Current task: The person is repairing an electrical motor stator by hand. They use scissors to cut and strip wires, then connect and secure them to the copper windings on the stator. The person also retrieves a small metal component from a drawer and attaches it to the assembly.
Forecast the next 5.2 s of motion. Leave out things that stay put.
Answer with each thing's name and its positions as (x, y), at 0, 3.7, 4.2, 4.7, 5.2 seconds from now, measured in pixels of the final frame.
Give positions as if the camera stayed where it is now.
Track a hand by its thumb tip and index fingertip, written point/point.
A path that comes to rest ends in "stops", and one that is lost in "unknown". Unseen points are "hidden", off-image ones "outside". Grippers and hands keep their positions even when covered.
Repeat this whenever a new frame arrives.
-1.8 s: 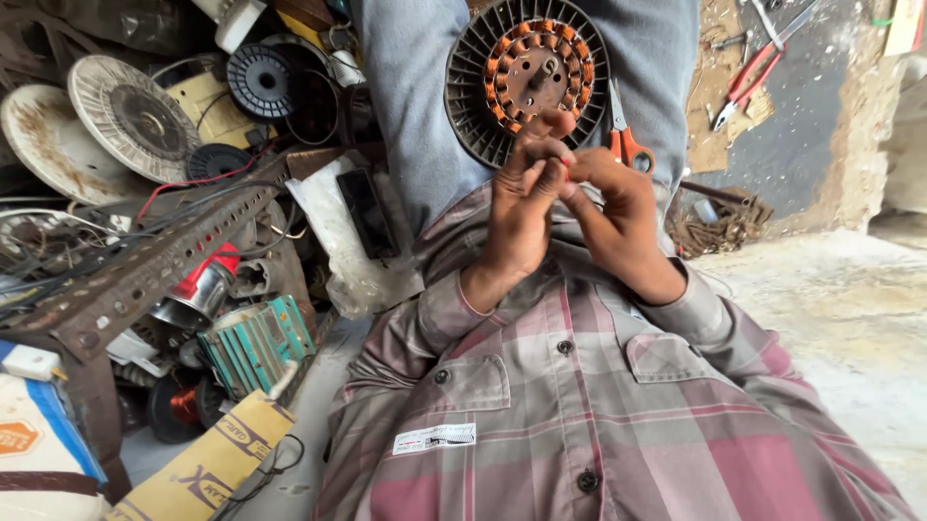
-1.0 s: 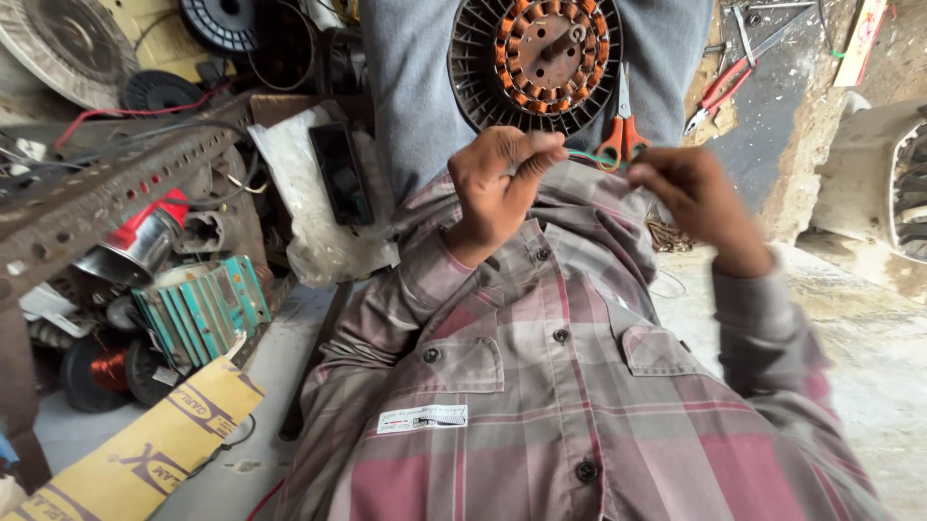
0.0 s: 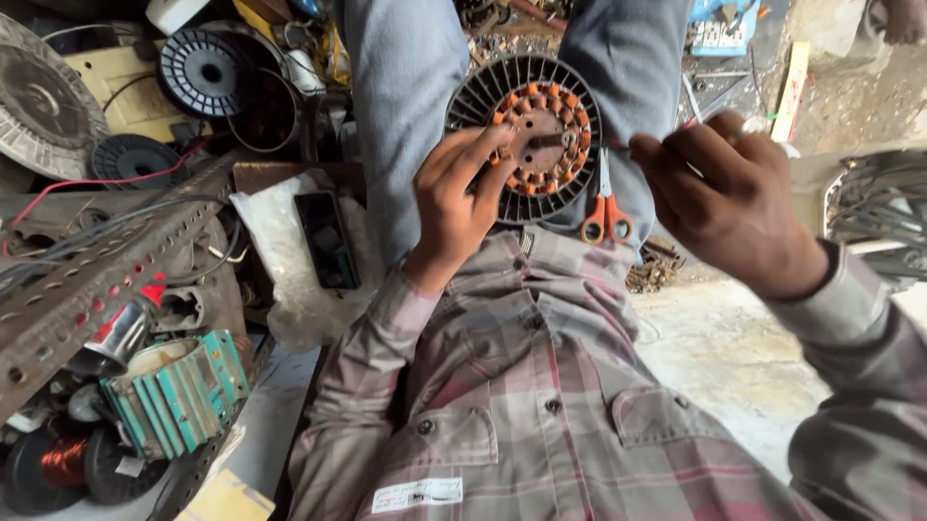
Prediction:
thin red and green lead wires: (608, 145) (569, 126) (558, 122) (567, 107) (556, 116)
left hand: (512, 159)/(500, 125) (567, 144)/(552, 107) (584, 135)/(582, 101) (569, 130)/(580, 99) (568, 117)/(577, 79)

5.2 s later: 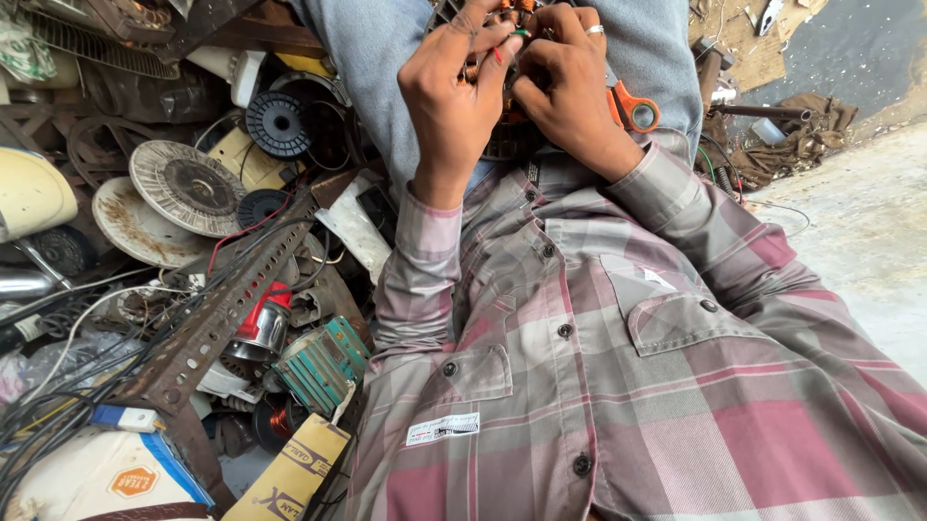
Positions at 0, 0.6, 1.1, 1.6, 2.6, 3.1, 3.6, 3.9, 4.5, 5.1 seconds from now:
copper-wound stator on black ribbed disc: (513, 61) (508, 60) (509, 62) (511, 65) (522, 57) (531, 59) (525, 58) (506, 68) stops
thin red and green lead wires: (516, 33) (508, 41) (510, 51) (520, 66) (553, 76) (574, 73) (566, 69) (541, 79) (536, 84) (545, 77)
left hand: (511, 33)/outside (516, 60)/outside (515, 44)/outside (523, 43)/outside (542, 88)/(547, 73) (558, 92)/(560, 76) (551, 87)/(552, 76) (538, 94)/(535, 86) (532, 94)/(531, 87) (538, 97)/(541, 81)
right hand: (521, 77)/(529, 74) (525, 81)/(533, 72) (519, 80)/(522, 64) (537, 82)/(533, 78) (566, 83)/(571, 80) (591, 86)/(593, 85) (573, 89)/(572, 75) (549, 96)/(553, 82) (582, 65)/(584, 58) (548, 93)/(547, 80)

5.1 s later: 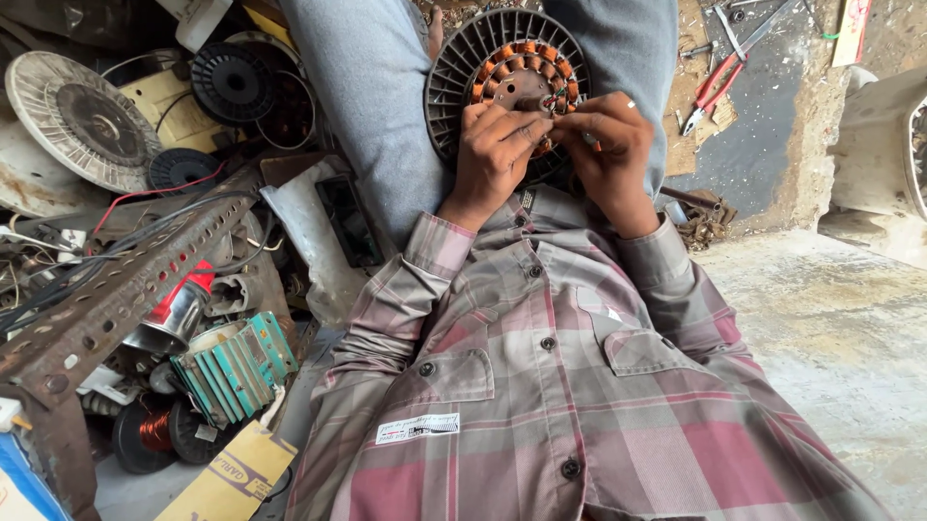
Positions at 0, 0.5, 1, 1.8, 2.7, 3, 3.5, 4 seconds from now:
left hand: (542, 131)/(550, 117) (541, 127)/(543, 113) (536, 130)/(539, 121) (544, 126)/(549, 108) (542, 123)/(558, 102) stops

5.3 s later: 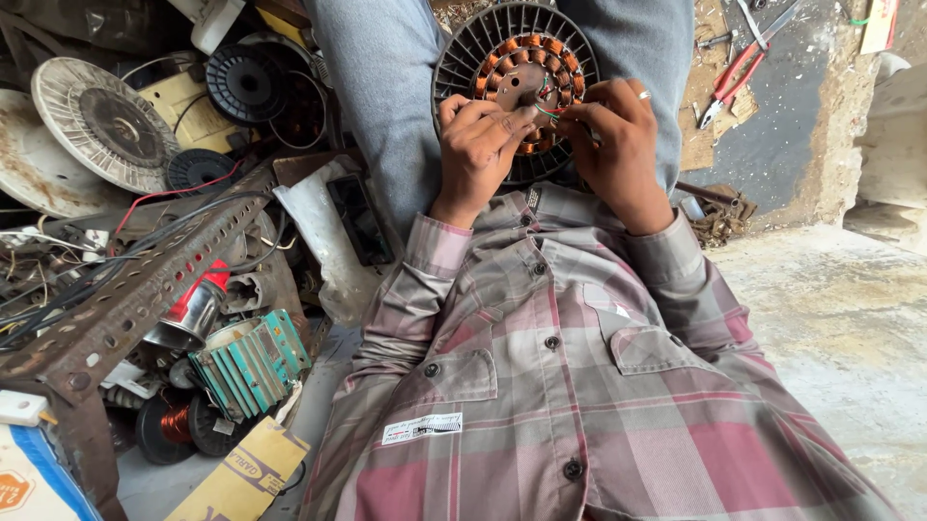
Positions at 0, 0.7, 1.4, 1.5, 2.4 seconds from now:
copper-wound stator on black ribbed disc: (527, 90) (527, 92) (527, 92) (527, 92) (520, 153)
thin red and green lead wires: (546, 111) (566, 91) hidden hidden hidden
orange-handled scissors: hidden (620, 137) (599, 167) (594, 167) (600, 194)
left hand: (532, 127)/(539, 106) (324, 233)/(324, 224) (465, 2)/outside outside (465, 71)/(499, 68)
right hand: (562, 122)/(566, 110) (611, 176)/(619, 158) (598, 184)/(609, 159) (605, 165)/(614, 141) outside

